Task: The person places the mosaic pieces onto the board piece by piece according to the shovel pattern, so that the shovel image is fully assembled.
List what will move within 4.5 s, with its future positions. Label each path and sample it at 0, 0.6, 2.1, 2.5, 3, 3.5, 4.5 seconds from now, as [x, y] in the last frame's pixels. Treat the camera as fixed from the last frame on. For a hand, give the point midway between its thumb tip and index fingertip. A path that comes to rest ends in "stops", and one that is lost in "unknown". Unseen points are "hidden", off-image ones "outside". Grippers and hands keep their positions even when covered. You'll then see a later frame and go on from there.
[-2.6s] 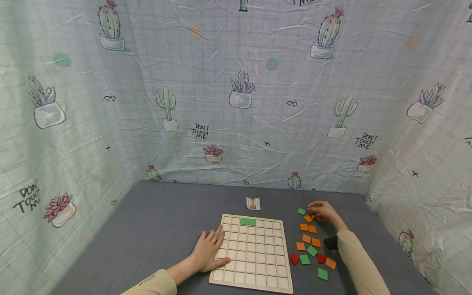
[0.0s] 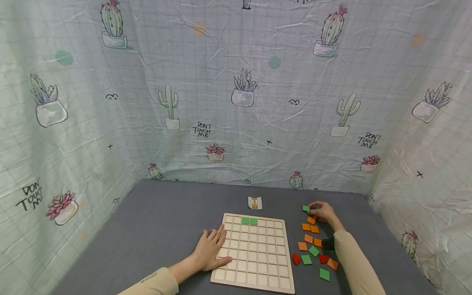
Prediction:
green square mosaic tile: [306, 208] [305, 207] [286, 215] [280, 218] [273, 221] [267, 222] [262, 221]
right hand: [308, 211] [307, 209] [288, 218] [281, 220] [274, 223] [268, 223] [262, 223]

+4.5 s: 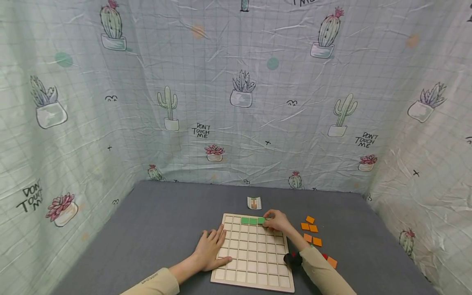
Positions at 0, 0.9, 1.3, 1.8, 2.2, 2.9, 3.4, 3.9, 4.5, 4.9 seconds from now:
right hand: [262, 223] [262, 223] [263, 222] [263, 223] [263, 223] [273, 221] [287, 218] [299, 216] [310, 216] [311, 221]

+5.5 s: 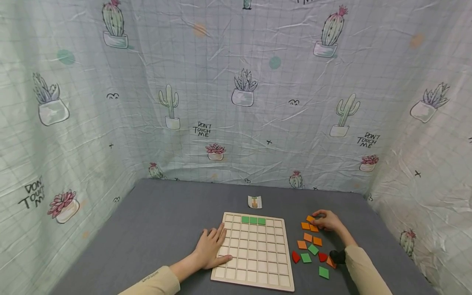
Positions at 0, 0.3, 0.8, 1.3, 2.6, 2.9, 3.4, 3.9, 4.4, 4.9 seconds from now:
orange square mosaic tile: [310, 219] [310, 219] [311, 219] [311, 218] [312, 217] [312, 216] [313, 217] [314, 219] [306, 221] [296, 225]
right hand: [312, 221] [311, 222] [312, 221] [313, 221] [314, 221] [314, 221] [315, 221] [316, 222] [309, 224] [297, 229]

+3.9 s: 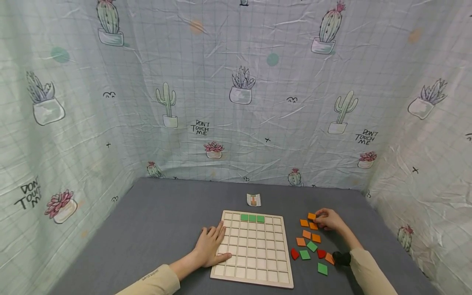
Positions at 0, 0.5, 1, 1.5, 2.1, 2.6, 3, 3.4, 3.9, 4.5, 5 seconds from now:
orange square mosaic tile: [312, 216] [305, 218] [294, 223] [284, 227] [274, 227] [263, 227] [258, 225] [255, 225] stops
right hand: [314, 220] [307, 222] [296, 226] [286, 231] [276, 229] [264, 230] [259, 228] [256, 227] stops

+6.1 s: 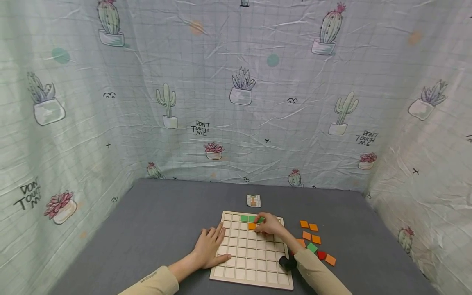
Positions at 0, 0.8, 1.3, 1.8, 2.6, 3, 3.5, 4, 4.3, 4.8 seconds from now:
right hand: [253, 228] [264, 228] [284, 227] [307, 227] [317, 229] stops

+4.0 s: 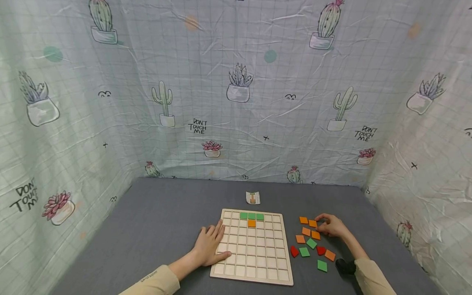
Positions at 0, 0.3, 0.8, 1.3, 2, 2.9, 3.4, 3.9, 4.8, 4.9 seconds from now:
orange square mosaic tile: [313, 223] [313, 223] [313, 224] [313, 224] [312, 224] [298, 225] [289, 228] [276, 229] [258, 233] [256, 232]
right hand: [315, 227] [315, 227] [316, 228] [316, 228] [314, 227] [300, 228] [291, 231] [277, 232] [259, 236] [257, 236]

